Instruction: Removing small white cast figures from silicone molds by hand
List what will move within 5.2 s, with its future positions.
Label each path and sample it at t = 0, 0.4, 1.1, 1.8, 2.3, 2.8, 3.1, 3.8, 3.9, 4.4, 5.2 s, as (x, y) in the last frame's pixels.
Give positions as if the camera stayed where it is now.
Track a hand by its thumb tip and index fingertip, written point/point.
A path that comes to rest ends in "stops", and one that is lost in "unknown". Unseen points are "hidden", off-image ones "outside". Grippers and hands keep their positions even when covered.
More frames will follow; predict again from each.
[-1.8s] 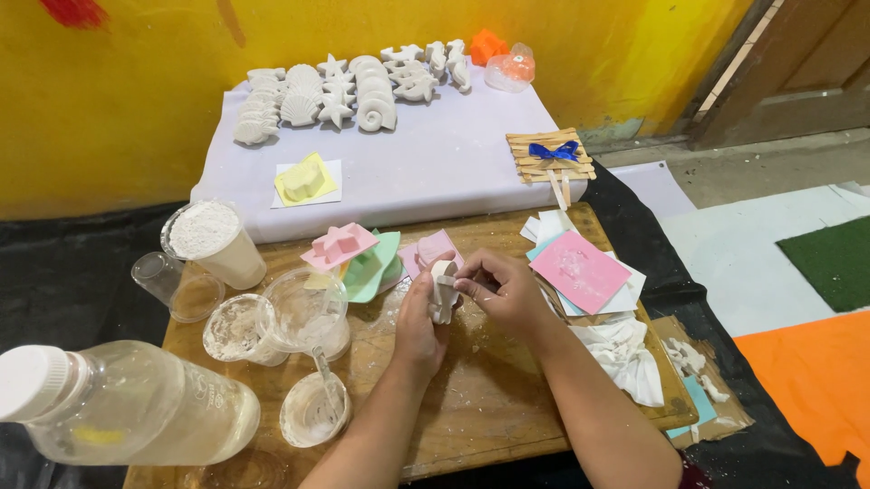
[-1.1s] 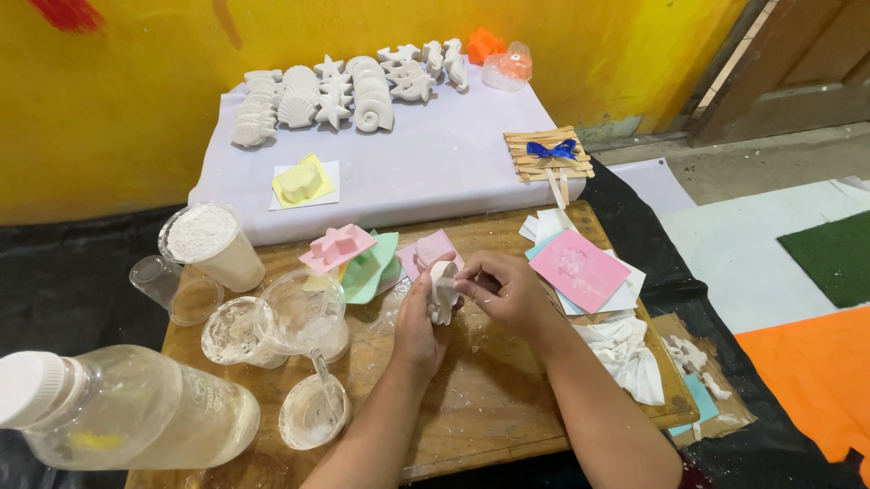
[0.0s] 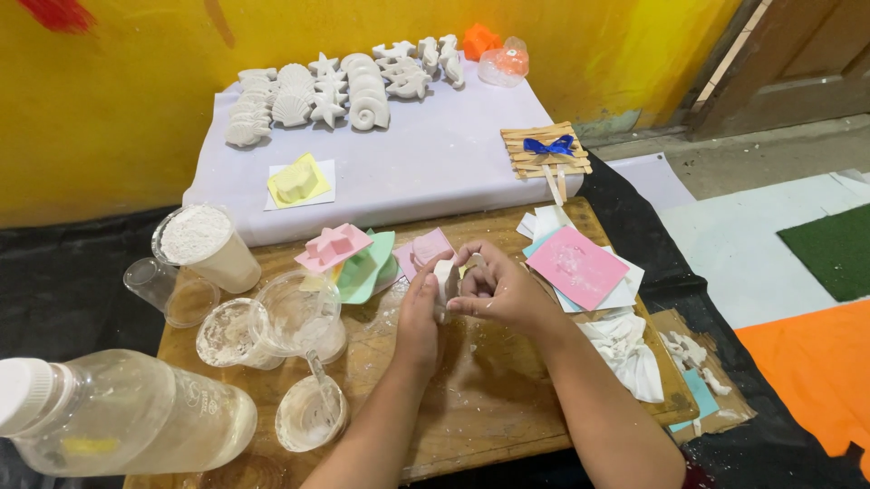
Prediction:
white fish-shaped plaster cast: (444, 287) (447, 291) (455, 295) (458, 292) (468, 286) (457, 277) (458, 279) (457, 277) (456, 277) (455, 278) (462, 281)
small thin scraping stick: (474, 264) (493, 254) (487, 254) (503, 250) (504, 249) (510, 246) (497, 248) (499, 248) (494, 251) (493, 251) (506, 245)
left hand: (431, 275)/(449, 249) (426, 270)/(460, 258) (435, 274)/(450, 264) (437, 275)/(453, 271) (452, 281)/(459, 273) (437, 276)/(452, 265) (444, 275)/(458, 261) (438, 276)/(454, 265) (438, 276)/(455, 265) (436, 273)/(456, 264) (446, 275)/(462, 266)
right hand: (451, 301)/(458, 267) (463, 271)/(468, 253) (464, 280)/(462, 268) (470, 264)/(476, 266) (474, 254)/(476, 258) (482, 252)/(486, 255) (468, 258)/(475, 258) (472, 258)/(476, 262) (473, 258)/(476, 262) (473, 261)/(476, 265) (483, 247)/(485, 258)

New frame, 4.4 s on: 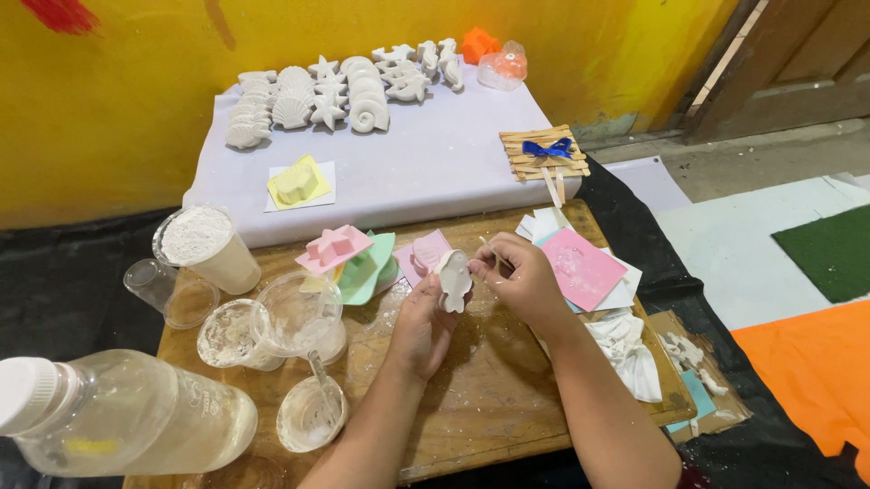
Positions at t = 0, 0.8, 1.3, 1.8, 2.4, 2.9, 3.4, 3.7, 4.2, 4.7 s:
white fish-shaped plaster cast: (454, 280) (461, 283) (455, 280) (454, 280) (449, 279) (451, 280) (448, 274) (444, 274) (437, 272) (435, 272)
small thin scraping stick: (492, 253) (505, 246) (500, 252) (501, 250) (496, 252) (487, 262) (479, 266) (482, 268) (477, 269) (473, 266)
left hand: (435, 275)/(455, 266) (445, 277)/(461, 268) (440, 276)/(453, 264) (440, 276)/(450, 262) (436, 275)/(448, 261) (439, 276)/(451, 262) (438, 273)/(443, 254) (426, 274)/(435, 257) (430, 273)/(428, 252) (438, 274)/(424, 250)
right hand: (473, 262)/(475, 266) (482, 248)/(484, 259) (477, 260)/(482, 268) (482, 261)/(481, 264) (472, 266)/(480, 273) (472, 281)/(471, 284) (464, 295)/(469, 291) (467, 287)/(472, 290) (466, 280)/(473, 288) (467, 283)/(467, 285)

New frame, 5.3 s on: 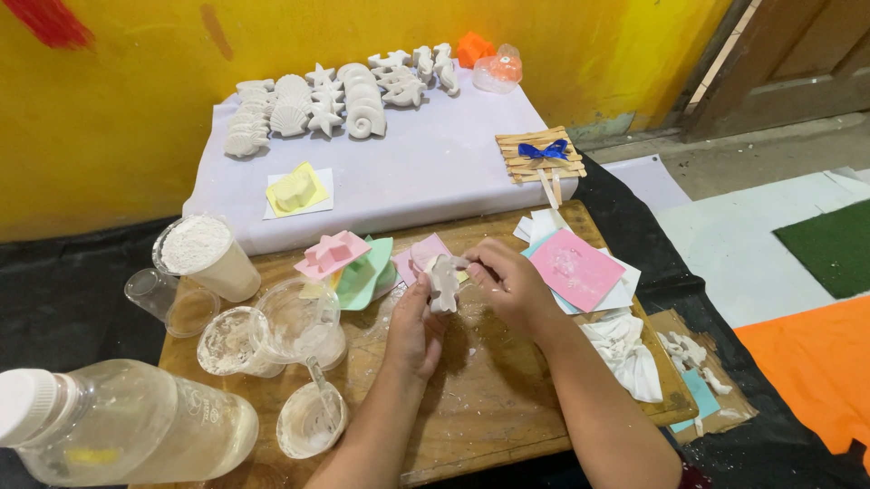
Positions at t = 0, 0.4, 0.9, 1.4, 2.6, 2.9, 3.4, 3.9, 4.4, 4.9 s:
small thin scraping stick: (464, 268) (462, 272) (466, 279) (474, 282) (477, 268) (490, 263) (491, 268) (494, 266) (491, 275) (490, 262)
left hand: (423, 274)/(439, 273) (423, 277)/(440, 277) (424, 277)/(442, 277) (427, 277)/(446, 279) (438, 280)/(448, 271) (437, 279)/(430, 263) (447, 283)/(424, 265) (452, 285)/(429, 265) (434, 280)/(425, 262) (431, 281)/(451, 277)
right hand: (471, 259)/(460, 265) (456, 276)/(452, 271) (450, 286)/(450, 282) (453, 289)/(454, 285) (471, 275)/(465, 264) (477, 260)/(473, 276) (454, 279)/(456, 280) (457, 276)/(459, 278) (450, 289)/(458, 284) (453, 286)/(477, 255)

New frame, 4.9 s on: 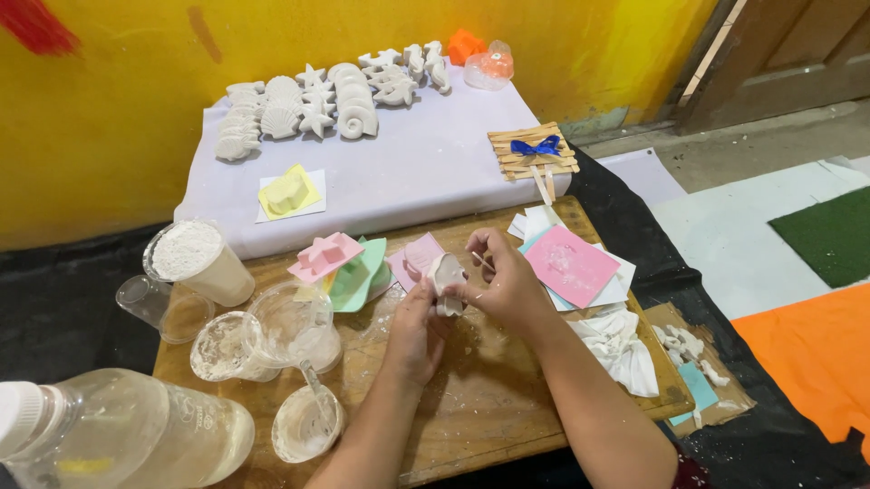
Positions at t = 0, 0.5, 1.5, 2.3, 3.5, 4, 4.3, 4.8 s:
right hand: (445, 286)/(470, 254) (457, 264)/(461, 253) (461, 259)/(472, 270) (458, 258)/(464, 260) stops

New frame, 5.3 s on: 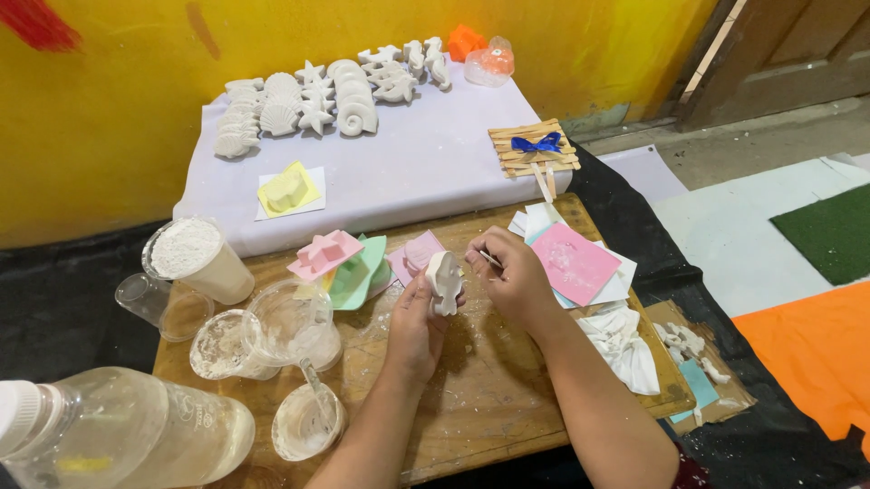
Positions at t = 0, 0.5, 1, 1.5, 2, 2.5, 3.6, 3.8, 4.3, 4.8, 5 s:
right hand: (468, 252)/(468, 262) (470, 250)/(471, 266) (468, 257)/(469, 266) (460, 268)/(465, 275) (465, 270)/(472, 283) (457, 286)/(459, 286) (454, 280)/(460, 290) (457, 281)/(457, 289) (462, 275)/(460, 284) (461, 272)/(460, 282) (463, 267)/(460, 283)

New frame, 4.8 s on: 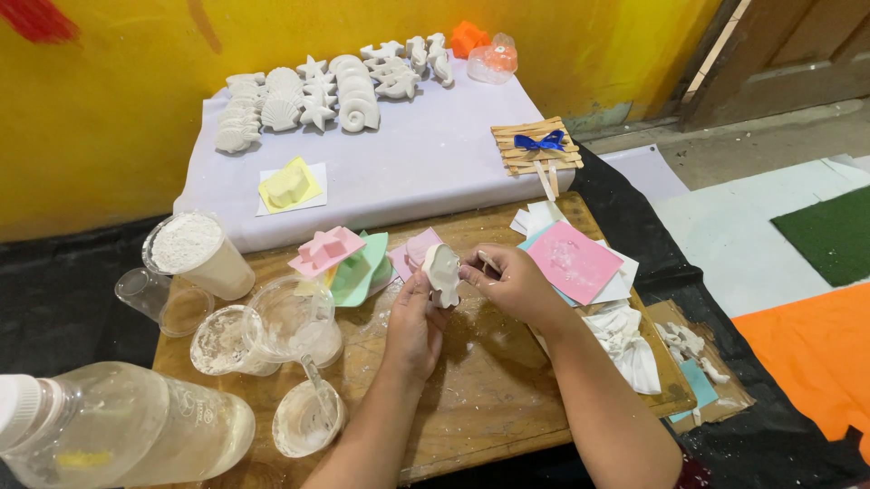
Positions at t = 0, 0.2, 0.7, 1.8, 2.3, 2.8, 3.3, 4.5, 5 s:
small thin scraping stick: (488, 262) (487, 264) (482, 266) (459, 274) (458, 272) (458, 273) (457, 280) (484, 264) (456, 272)
left hand: (418, 273)/(436, 264) (420, 273)/(440, 265) (411, 269)/(437, 269) (405, 273)/(410, 246) (408, 274)/(412, 248) (409, 274)/(413, 249) (409, 273)/(417, 247) (414, 274)/(425, 250) (404, 276)/(422, 259)
right hand: (464, 270)/(462, 280) (465, 265)/(463, 280) (466, 281)/(464, 282) (466, 277)/(463, 293) (461, 275)/(470, 296) (463, 278)/(468, 299) (461, 281)/(472, 302) (459, 273)/(461, 284) (465, 271)/(459, 288)

